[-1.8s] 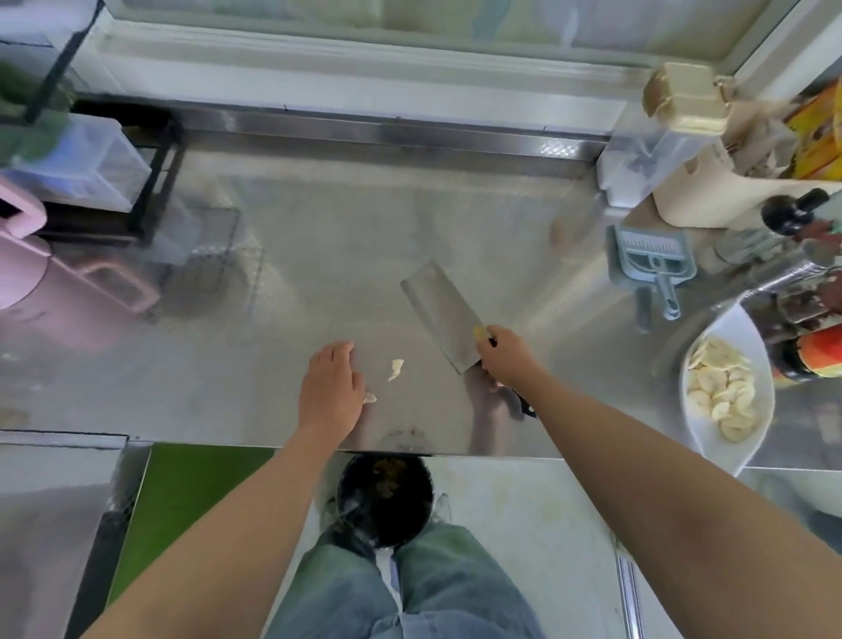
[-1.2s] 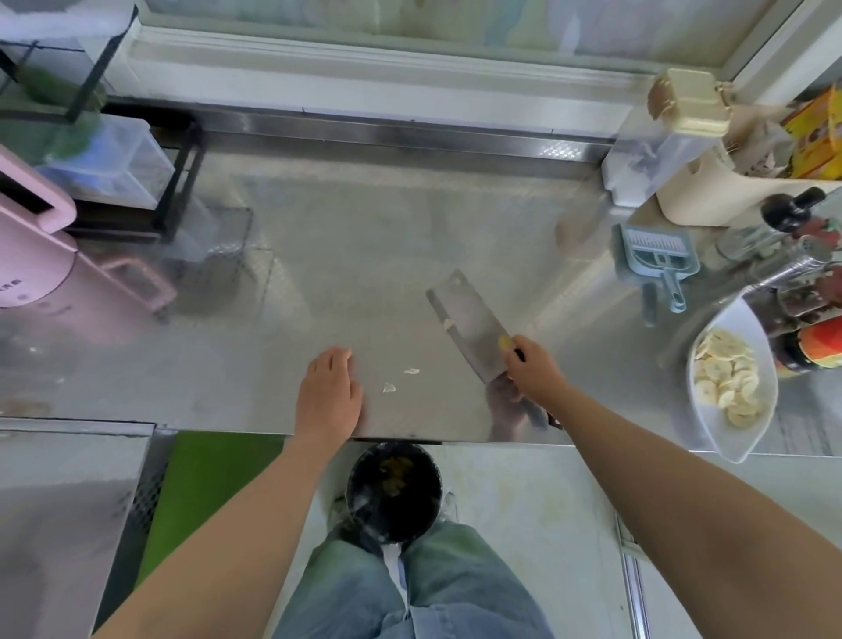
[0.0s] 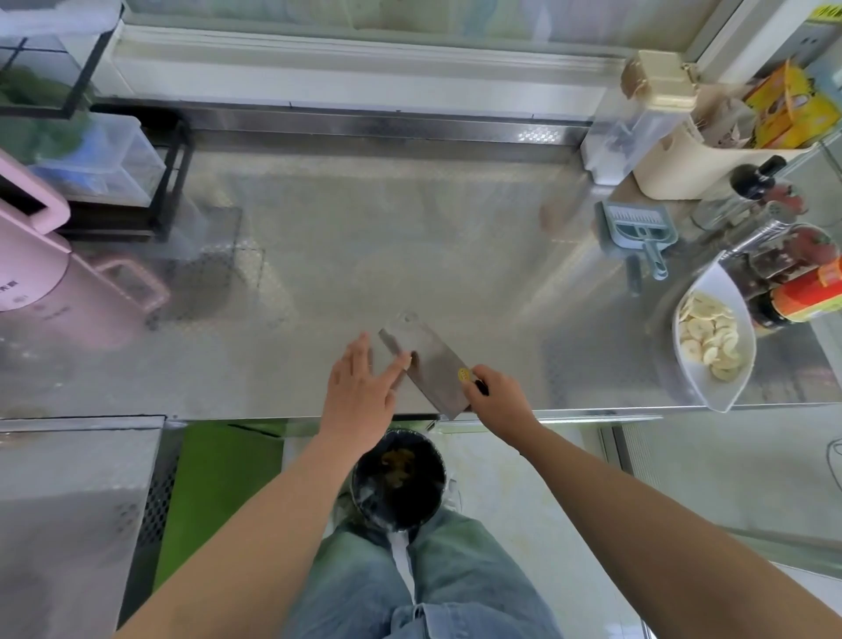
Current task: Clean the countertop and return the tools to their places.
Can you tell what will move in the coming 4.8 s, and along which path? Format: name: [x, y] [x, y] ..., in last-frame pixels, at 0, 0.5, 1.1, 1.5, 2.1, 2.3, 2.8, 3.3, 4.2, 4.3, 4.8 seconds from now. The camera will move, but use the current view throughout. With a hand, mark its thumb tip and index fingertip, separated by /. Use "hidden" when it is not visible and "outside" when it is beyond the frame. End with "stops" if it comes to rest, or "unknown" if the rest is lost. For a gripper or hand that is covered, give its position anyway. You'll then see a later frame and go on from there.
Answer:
steel cleaver with black handle: [439, 373] [459, 365] [457, 368] [399, 388] [414, 389] [420, 397] [458, 377] [454, 382] [538, 337] [534, 338] [532, 329]
left hand: [389, 383]/[404, 344] [405, 379]/[408, 355] [359, 382]/[342, 359] [337, 393]/[319, 371] [361, 390]/[355, 359] [373, 387]/[368, 357] [380, 384]/[373, 354] [382, 386]/[374, 356] [395, 372]/[384, 358] [418, 368]/[410, 351] [525, 364]/[522, 347]
right hand: [462, 374]/[477, 397] [483, 365]/[501, 388] [477, 367]/[489, 390] [414, 403]/[424, 415] [431, 406]/[442, 416] [437, 414]/[447, 424] [474, 390]/[486, 403] [472, 387]/[484, 403] [551, 382]/[564, 345] [559, 384]/[559, 347] [541, 376]/[544, 361]

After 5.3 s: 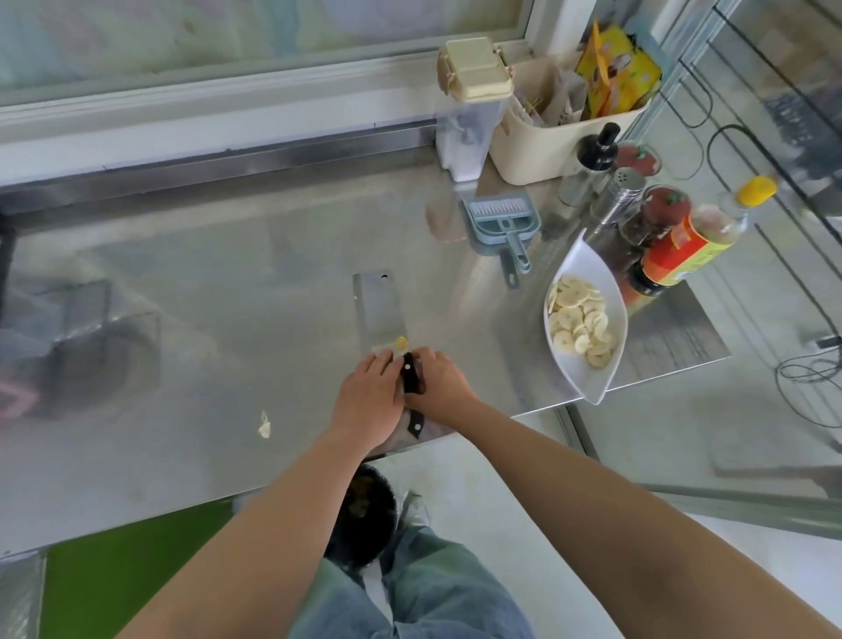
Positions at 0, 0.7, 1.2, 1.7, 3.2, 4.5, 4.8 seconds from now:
small blue dustpan: [501, 225] [504, 225] [463, 253] [391, 300] [359, 316] [481, 298] [482, 307]
small blue brush with white bristles: [500, 216] [505, 216] [465, 241] [387, 293] [453, 297] [427, 304] [365, 336]
left hand: [396, 380]/[399, 351] [421, 329]/[409, 321] [416, 306]/[421, 311] [379, 306]/[387, 296] [336, 315]/[347, 315] [414, 308]/[418, 313] [338, 345]/[342, 344]
right hand: [407, 392]/[416, 358] [493, 272]/[499, 275] [466, 289]/[467, 288] [425, 320]/[430, 308] [416, 324]/[444, 317] [460, 321]/[467, 308] [406, 361]/[389, 334]

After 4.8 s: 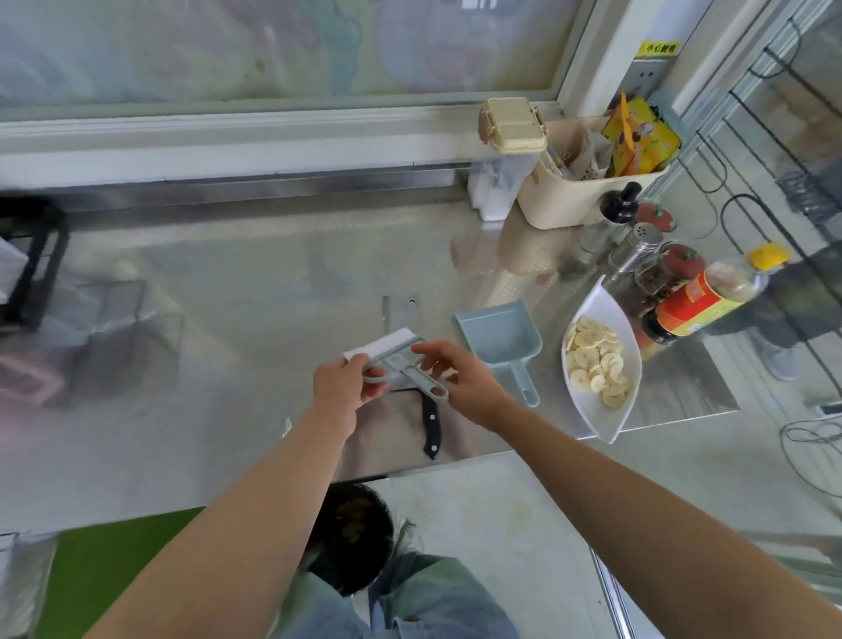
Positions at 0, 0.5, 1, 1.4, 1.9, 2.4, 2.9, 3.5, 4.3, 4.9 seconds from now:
small blue brush with white bristles: [392, 356] [282, 421] [272, 432] [266, 444] [266, 461] [256, 454] [265, 492] [251, 533] [256, 527] [224, 518]
left hand: [368, 362]/[372, 361] [243, 415]/[265, 430] [205, 473]/[203, 492] [206, 483]/[205, 496] [215, 488]/[217, 490] [212, 507]/[219, 501] [211, 513]/[220, 491] [215, 523]/[225, 484] [206, 528]/[216, 488] [199, 534]/[210, 499]
right hand: [430, 383]/[416, 356] [286, 435]/[287, 418] [282, 435]/[289, 425] [281, 449]/[282, 451] [286, 458]/[295, 473] [286, 450]/[291, 474] [285, 498]/[306, 514] [270, 537]/[268, 539] [269, 539]/[265, 526] [239, 530]/[236, 512]

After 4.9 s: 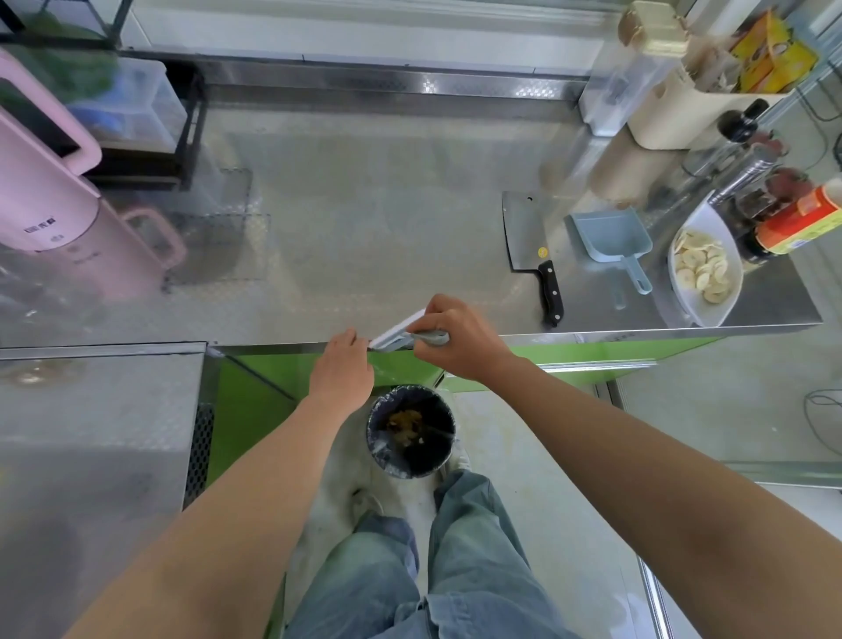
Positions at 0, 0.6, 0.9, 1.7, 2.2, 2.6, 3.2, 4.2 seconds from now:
small blue brush with white bristles: [403, 335] [445, 341] [442, 342] [439, 335] [429, 344] [439, 334] [537, 263] [614, 225]
left hand: [362, 358]/[364, 337] [377, 351]/[379, 330] [385, 355]/[386, 336] [374, 354]/[377, 328] [375, 353]/[377, 331] [383, 334]/[383, 357] [527, 281]/[531, 283] [558, 267]/[553, 269]
right hand: [418, 344]/[409, 333] [455, 346]/[452, 341] [449, 345]/[449, 343] [447, 349]/[445, 341] [436, 360]/[433, 350] [443, 348]/[438, 335] [553, 306]/[571, 293] [632, 262]/[634, 245]

